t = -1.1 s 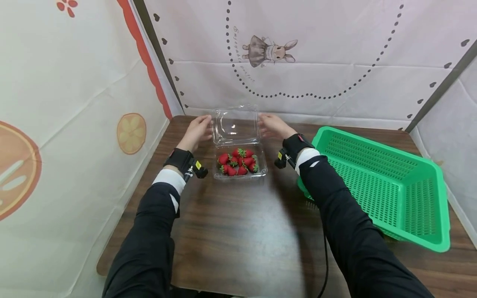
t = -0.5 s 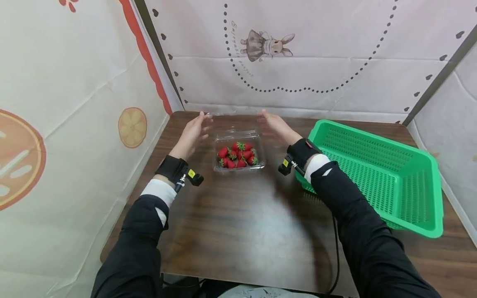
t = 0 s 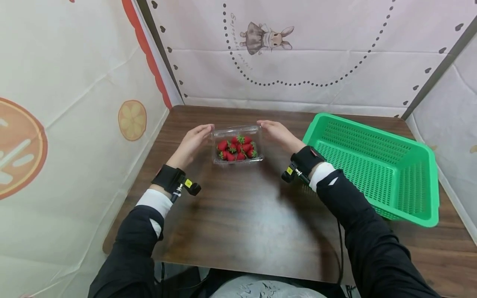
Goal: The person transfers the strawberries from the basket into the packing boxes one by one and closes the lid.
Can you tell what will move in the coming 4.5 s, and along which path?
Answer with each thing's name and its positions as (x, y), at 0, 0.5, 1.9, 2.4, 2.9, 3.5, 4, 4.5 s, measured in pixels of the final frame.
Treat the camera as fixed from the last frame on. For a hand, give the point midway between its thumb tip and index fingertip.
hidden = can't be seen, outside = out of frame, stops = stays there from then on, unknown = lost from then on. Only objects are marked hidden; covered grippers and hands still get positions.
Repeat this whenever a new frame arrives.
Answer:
clear plastic clamshell box of strawberries: (237, 147) (238, 146) (242, 164) (243, 168) stops
left hand: (203, 127) (205, 142) (207, 164) (208, 168) stops
right hand: (249, 124) (252, 144) (260, 161) (263, 168) (264, 171) (262, 173) (262, 167) (261, 163)

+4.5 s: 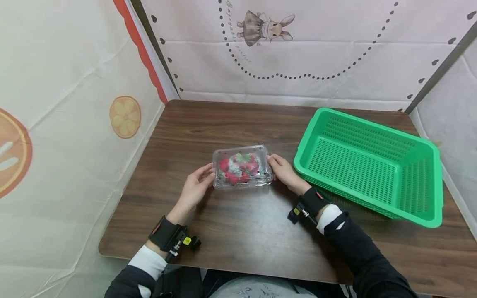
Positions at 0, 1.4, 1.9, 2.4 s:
left hand: (205, 168) (208, 190) (201, 173) (201, 177)

